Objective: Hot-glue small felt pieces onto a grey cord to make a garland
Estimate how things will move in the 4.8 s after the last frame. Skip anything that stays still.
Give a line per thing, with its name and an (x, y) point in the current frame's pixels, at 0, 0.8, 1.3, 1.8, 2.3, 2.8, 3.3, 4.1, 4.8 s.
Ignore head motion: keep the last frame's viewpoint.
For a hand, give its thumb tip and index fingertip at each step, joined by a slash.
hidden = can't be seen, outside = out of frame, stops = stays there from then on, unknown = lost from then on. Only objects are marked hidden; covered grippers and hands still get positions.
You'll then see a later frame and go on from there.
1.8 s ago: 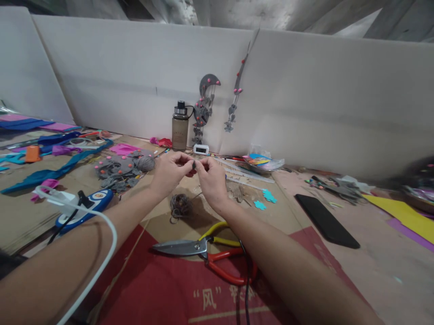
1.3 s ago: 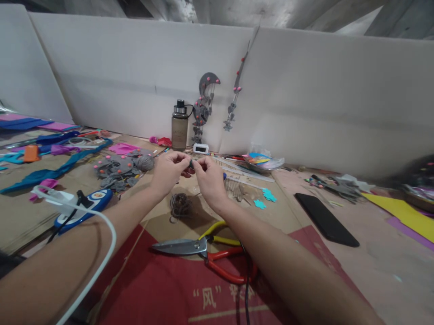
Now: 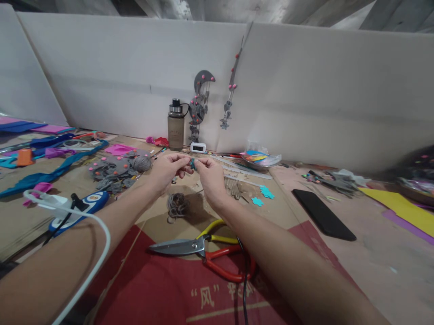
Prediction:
small teal felt star: (192, 164) (190, 167) (190, 164) (190, 165) (191, 165) (192, 165) (179, 158) (178, 153) (176, 155)
blue hot glue gun: (221, 175) (221, 175) (221, 175) (221, 175) (221, 175) (221, 175) (221, 175) (212, 175) (205, 160)
left hand: (192, 159)/(192, 162) (193, 164)/(193, 165) (187, 162)/(187, 163) (190, 161)/(188, 164) (191, 155)/(189, 162) (193, 162)/(191, 164) (177, 155)/(176, 156) (176, 152)/(173, 153) (173, 154)/(170, 155)
right hand: (195, 160)/(194, 163) (192, 163)/(192, 165) (190, 165)/(190, 161) (194, 162)/(193, 164) (195, 162)/(193, 165) (194, 162)/(192, 166) (190, 170)/(188, 170) (209, 178)/(218, 181) (206, 176)/(204, 164)

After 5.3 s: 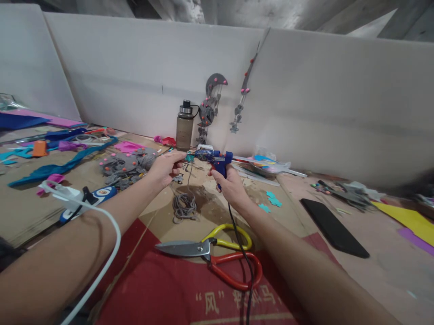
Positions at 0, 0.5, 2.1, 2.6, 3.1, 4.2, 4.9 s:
blue hot glue gun: (219, 162) (219, 162) (219, 164) (219, 164) (220, 164) (225, 170) (220, 163)
right hand: (213, 170)/(212, 167) (213, 171)/(213, 169) (213, 172)/(214, 169) (213, 171)/(214, 169) (213, 171)/(214, 170) (220, 175)/(224, 175) (211, 170)/(213, 167)

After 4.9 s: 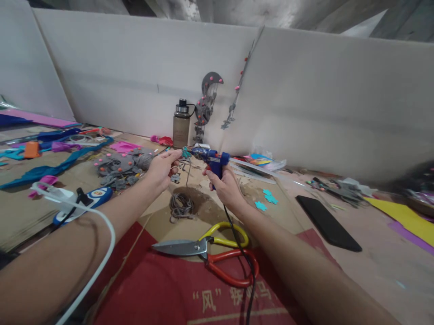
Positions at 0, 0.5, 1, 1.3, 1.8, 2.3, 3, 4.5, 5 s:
small teal felt star: (186, 153) (187, 154) (187, 154) (187, 154) (187, 154) (185, 153) (193, 160) (203, 170) (204, 169)
blue hot glue gun: (215, 162) (215, 161) (215, 162) (217, 161) (216, 162) (224, 161) (220, 177) hidden hidden
left hand: (184, 152)/(181, 155) (184, 152)/(182, 154) (184, 152)/(182, 154) (184, 151)/(182, 154) (185, 152)/(182, 155) (183, 151)/(179, 155) (192, 158)/(187, 161) (204, 167)/(200, 168) (206, 168)/(204, 167)
right hand: (207, 169)/(209, 166) (206, 171)/(208, 168) (205, 171)/(208, 168) (207, 170)/(209, 167) (206, 171)/(209, 169) (217, 165)/(218, 163) (219, 178)/(227, 181) (206, 167)/(210, 170) (208, 167)/(207, 170)

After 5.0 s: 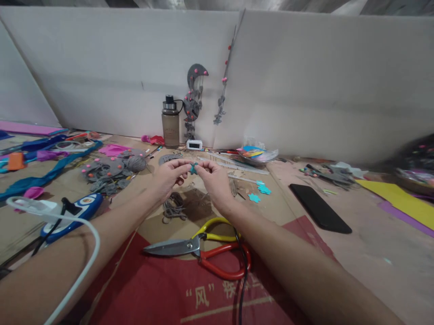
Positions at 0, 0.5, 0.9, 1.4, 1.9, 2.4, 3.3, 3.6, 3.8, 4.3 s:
small teal felt star: (193, 168) (191, 172) (184, 169) (159, 158) (153, 157) (159, 160) stops
grey cord bundle: (174, 207) (173, 205) (173, 205) (173, 204) (173, 195) (168, 217) (171, 209) stops
scissors with red and yellow handles: (199, 247) (199, 247) (199, 247) (199, 247) (199, 247) (199, 247) (195, 243) (187, 217) (209, 187) (257, 190)
left hand: (194, 167)/(193, 166) (192, 168)/(191, 171) (185, 165)/(183, 168) (157, 157)/(157, 160) (153, 155)/(152, 158) (158, 159)/(158, 161) stops
right hand: (196, 166)/(196, 168) (194, 170)/(194, 173) (191, 173)/(191, 174) (187, 172)/(190, 178) (188, 163)/(182, 168) (167, 205)/(163, 198) (201, 259)/(193, 240) (193, 239)/(181, 212) (214, 199)/(200, 179) (262, 199)/(254, 186)

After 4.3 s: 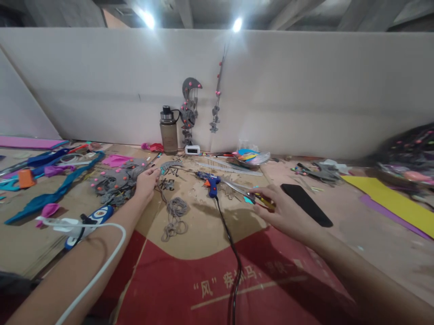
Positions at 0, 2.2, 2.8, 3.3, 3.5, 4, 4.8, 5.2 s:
small teal felt star: (163, 171) (183, 174) stops
scissors with red and yellow handles: (251, 196) (258, 213) (253, 175) (245, 172) (247, 174) stops
left hand: (162, 170)/(161, 171) (184, 171)/(181, 172) (184, 171)/(181, 173) (183, 171)/(179, 173) stops
right hand: (255, 204)/(249, 192) (276, 224)/(260, 211) (260, 184)/(255, 171) (249, 172)/(244, 170) (230, 175)/(226, 178) (201, 208)/(197, 209) (212, 196)/(211, 204) (211, 198)/(213, 207)

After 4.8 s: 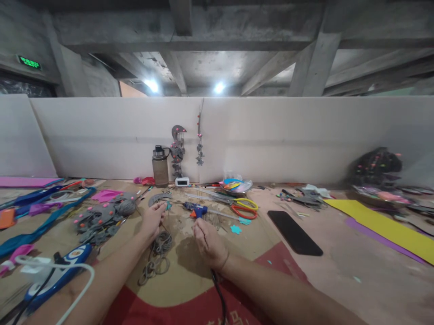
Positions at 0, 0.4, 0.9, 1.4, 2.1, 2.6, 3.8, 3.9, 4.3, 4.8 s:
small teal felt star: (168, 206) (170, 206) (169, 206) (176, 205) (180, 200) (161, 196) (167, 201) (166, 201) (167, 204) (174, 205)
grey cord bundle: (158, 253) (159, 253) (159, 253) (159, 253) (166, 246) (165, 239) (165, 258) stops
blue hot glue gun: (198, 210) (198, 210) (198, 210) (198, 210) (198, 210) (198, 210) (201, 193) (197, 198) (196, 202) (205, 208)
left hand: (169, 203)/(167, 204) (171, 203)/(168, 206) (170, 203)/(167, 206) (176, 202)/(174, 204) (178, 198)/(177, 199) (161, 195)/(157, 198) (167, 200)/(166, 203) (167, 199)/(165, 203) (166, 202)/(164, 205) (174, 204)/(172, 206)
right hand: (197, 226)/(197, 236) (195, 228)/(198, 238) (200, 237)/(194, 236) (203, 232)/(197, 230) (195, 221)/(193, 222) (175, 298)/(172, 299) (200, 205)/(204, 198) (197, 209)/(200, 204) (192, 217)/(195, 208) (197, 208)/(201, 207)

